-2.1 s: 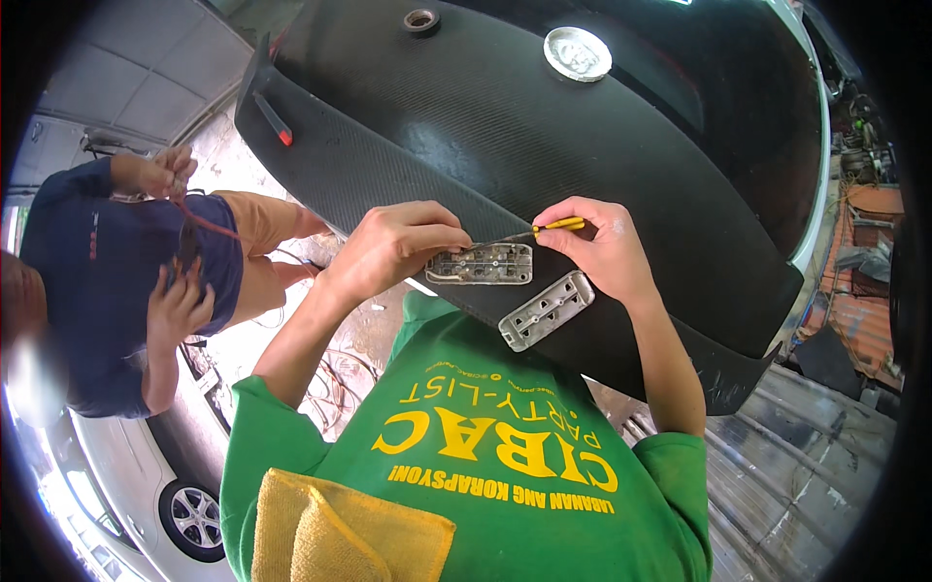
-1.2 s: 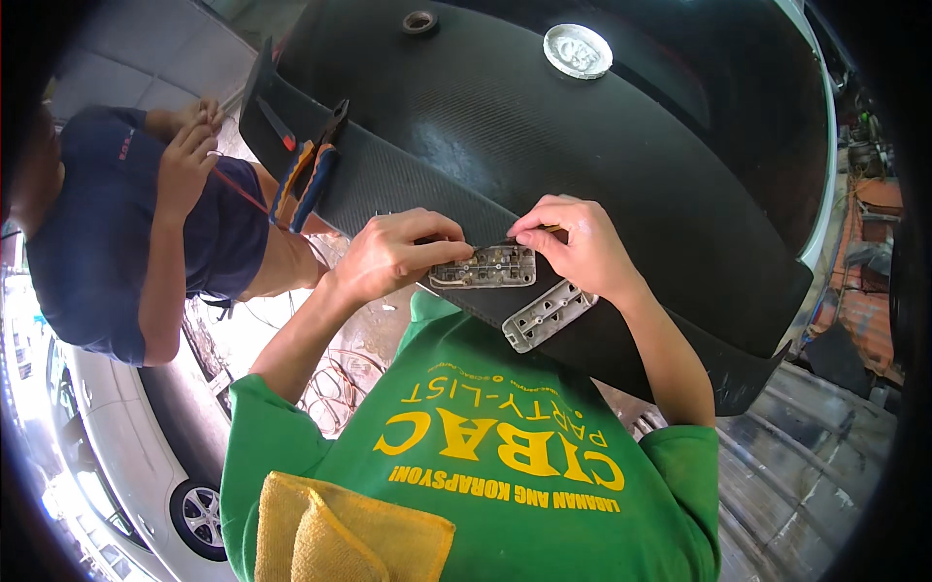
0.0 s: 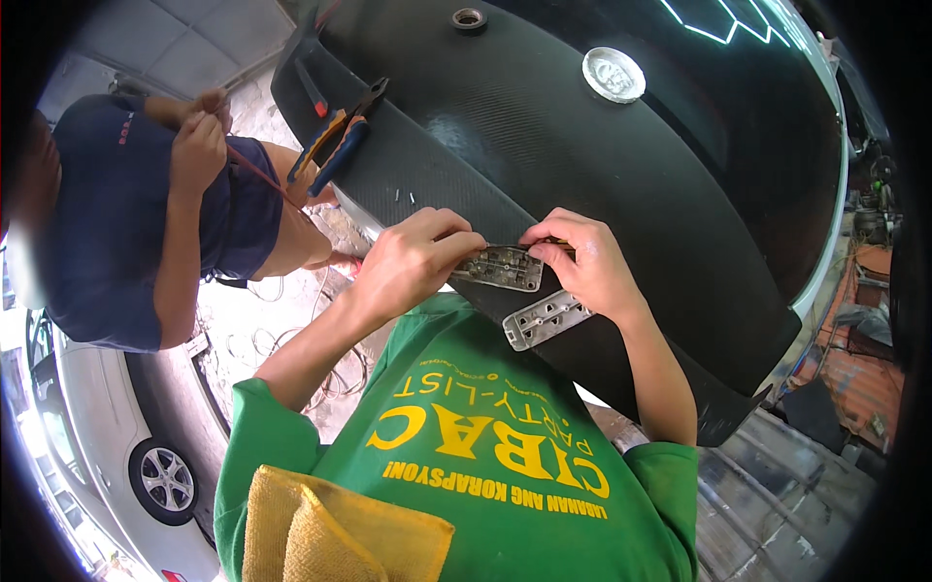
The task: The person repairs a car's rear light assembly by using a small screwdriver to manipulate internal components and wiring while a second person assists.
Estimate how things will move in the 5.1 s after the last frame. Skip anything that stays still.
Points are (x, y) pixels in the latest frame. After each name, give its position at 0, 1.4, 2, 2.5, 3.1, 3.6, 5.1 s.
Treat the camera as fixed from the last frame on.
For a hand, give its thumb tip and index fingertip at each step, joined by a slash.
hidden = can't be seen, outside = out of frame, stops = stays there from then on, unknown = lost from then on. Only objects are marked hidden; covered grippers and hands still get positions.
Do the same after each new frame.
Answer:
rectangular housing with metal contacts: (497, 268) (518, 282) (513, 272) (574, 285) (615, 253) (600, 242) (586, 234)
small yellow-handled screwdriver: (542, 240) hidden (537, 261) (582, 232) (637, 197) (616, 184) (605, 182)
left hand: (464, 255)/(478, 241) (484, 255)/(478, 243) (473, 247)/(472, 237) (544, 251)/(555, 243) (582, 245)/(589, 235) (575, 239)/(576, 228) (424, 196)/(415, 181)
right hand: (535, 248)/(528, 241) (526, 309)/(553, 280) (566, 266)/(556, 251) (597, 231)/(552, 254) (615, 253)/(609, 198) (606, 229)/(596, 185) (587, 219)/(572, 186)

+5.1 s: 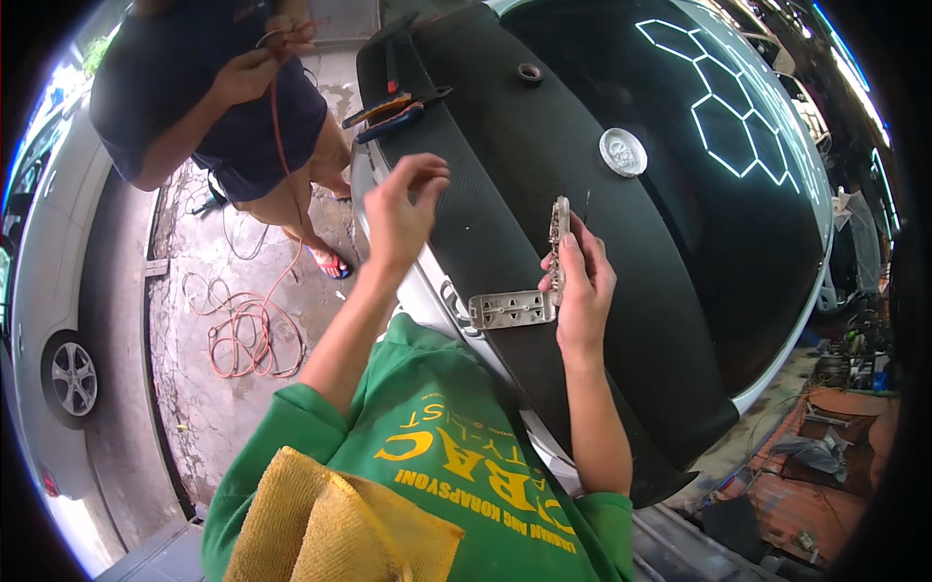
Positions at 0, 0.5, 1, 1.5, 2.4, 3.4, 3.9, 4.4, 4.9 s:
rectangular housing with metal contacts: (559, 250) (558, 264) (564, 266) (566, 276) (513, 241) (481, 257) stops
small yellow-handled screwdriver: (587, 212) (582, 229) (572, 214) (577, 235) (554, 245) (515, 257) (510, 253) (511, 247) (497, 243)
left hand: (439, 181)/(439, 165) (408, 164)/(423, 135) (394, 156)/(404, 134) (564, 259)/(573, 244) (489, 220)/(486, 212) (460, 235)/(469, 226) stops
right hand: (564, 234)/(559, 212) (568, 250)/(557, 232) (589, 252)/(555, 239) (588, 260)/(559, 240) (539, 253)/(530, 245) (515, 258)/(509, 251) (514, 255)/(505, 246) (510, 251)/(502, 238) (510, 250)/(497, 240)

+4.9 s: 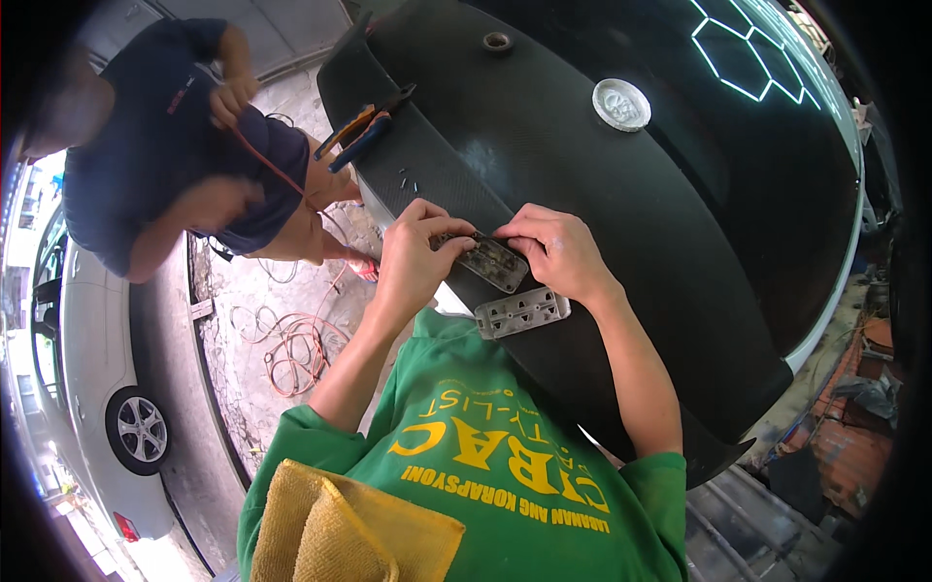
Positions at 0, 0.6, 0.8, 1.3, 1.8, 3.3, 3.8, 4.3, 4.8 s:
rectangular housing with metal contacts: (488, 260) (487, 258) (488, 257) (486, 258) (487, 260) (475, 233) (505, 237) (504, 232) (502, 253)
small yellow-handled screwdriver: (502, 239) (492, 236) (492, 234) hidden hidden hidden (561, 236) (572, 225) (559, 239)
left hand: (466, 244)/(467, 226) (465, 242)/(464, 226) (465, 242)/(463, 225) (465, 242)/(465, 226) (465, 242)/(465, 225) (476, 228)/(479, 211) (492, 220)/(507, 205) (493, 223)/(501, 213) (481, 235)/(496, 225)
right hand: (518, 242)/(502, 235) (516, 236)/(499, 231) (512, 235)/(495, 231) (512, 232)/(492, 230) (515, 236)/(496, 232) (511, 204)/(500, 197) (519, 211)/(500, 206) (514, 218)/(509, 193) (510, 230)/(497, 217)

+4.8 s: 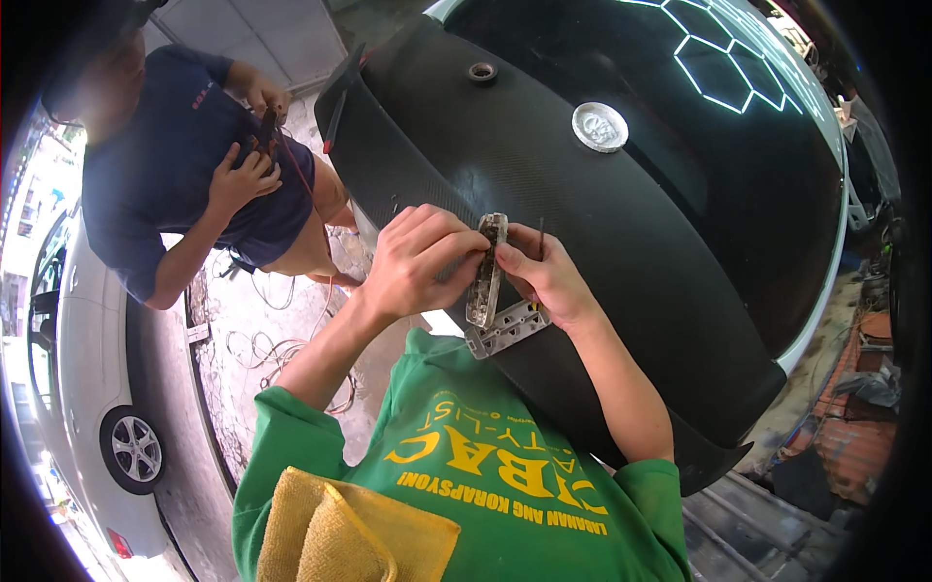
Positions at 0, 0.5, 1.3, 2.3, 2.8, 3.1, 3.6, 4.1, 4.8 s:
rectangular housing with metal contacts: (486, 271) (487, 272) (501, 276) (502, 275) (504, 279) (500, 279) stops
left hand: (467, 255)/(480, 244) (461, 261)/(469, 249) (488, 269)/(495, 254) (476, 260)/(483, 250) (485, 267)/(487, 253) stops
right hand: (493, 248)/(482, 238) (495, 256)/(486, 240) (508, 264)/(487, 249) (503, 257)/(488, 247) (501, 259)/(489, 251) (499, 261)/(486, 248) stops

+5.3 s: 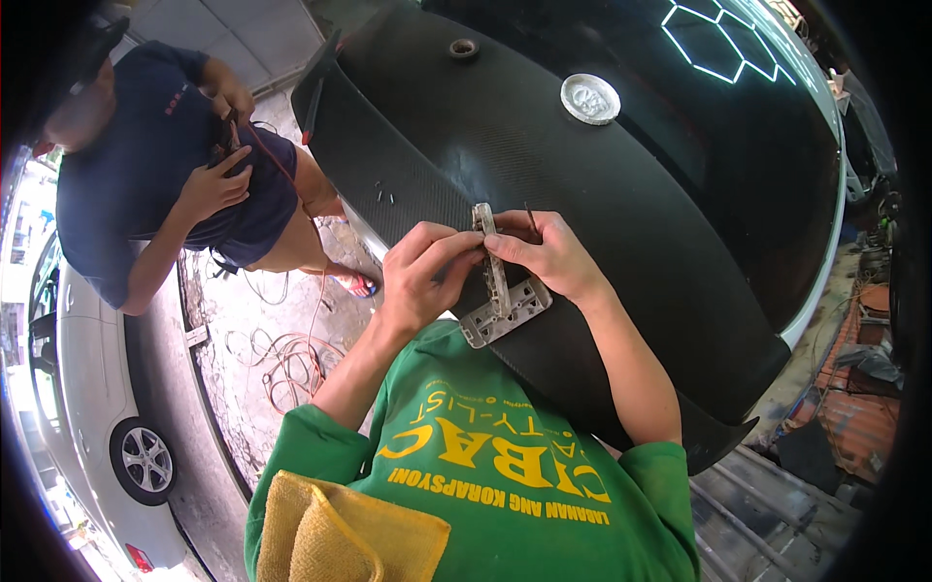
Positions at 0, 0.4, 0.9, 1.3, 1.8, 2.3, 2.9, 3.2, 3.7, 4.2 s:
small yellow-handled screwdriver: (533, 227) (532, 228) (535, 230) (536, 226) (528, 224) (522, 222) stops

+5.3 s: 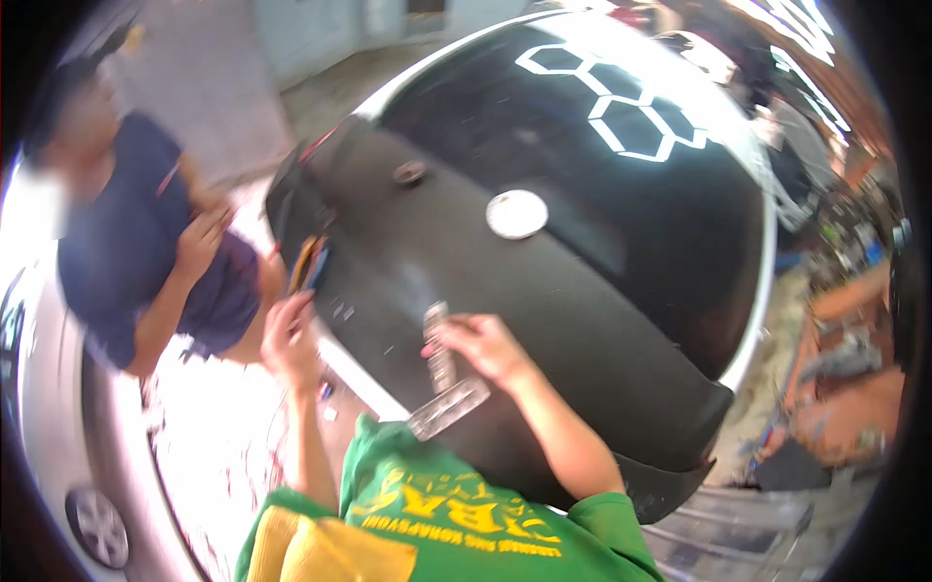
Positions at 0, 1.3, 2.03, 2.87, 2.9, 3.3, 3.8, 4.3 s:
rectangular housing with metal contacts: (440, 348) (458, 340) (437, 331) (437, 320) (431, 319) (412, 318) (415, 327) (424, 333)
small yellow-handled screwdriver: hidden hidden (472, 345) (511, 334) (515, 331) (519, 302) (476, 325) (476, 327)
left hand: (305, 308)/(307, 296) (360, 307)/(362, 303) (427, 317)/(433, 303) (407, 320)/(440, 287) (395, 313)/(439, 287) (380, 291)/(416, 272) (394, 298)/(427, 277) (403, 305)/(434, 283)
right hand: (439, 330)/(428, 332) (464, 322)/(445, 323) (445, 314)/(429, 312) (484, 306)/(477, 287) (493, 306)/(489, 281) (510, 311)/(500, 281) (478, 333)/(472, 319) (479, 333)/(473, 322)

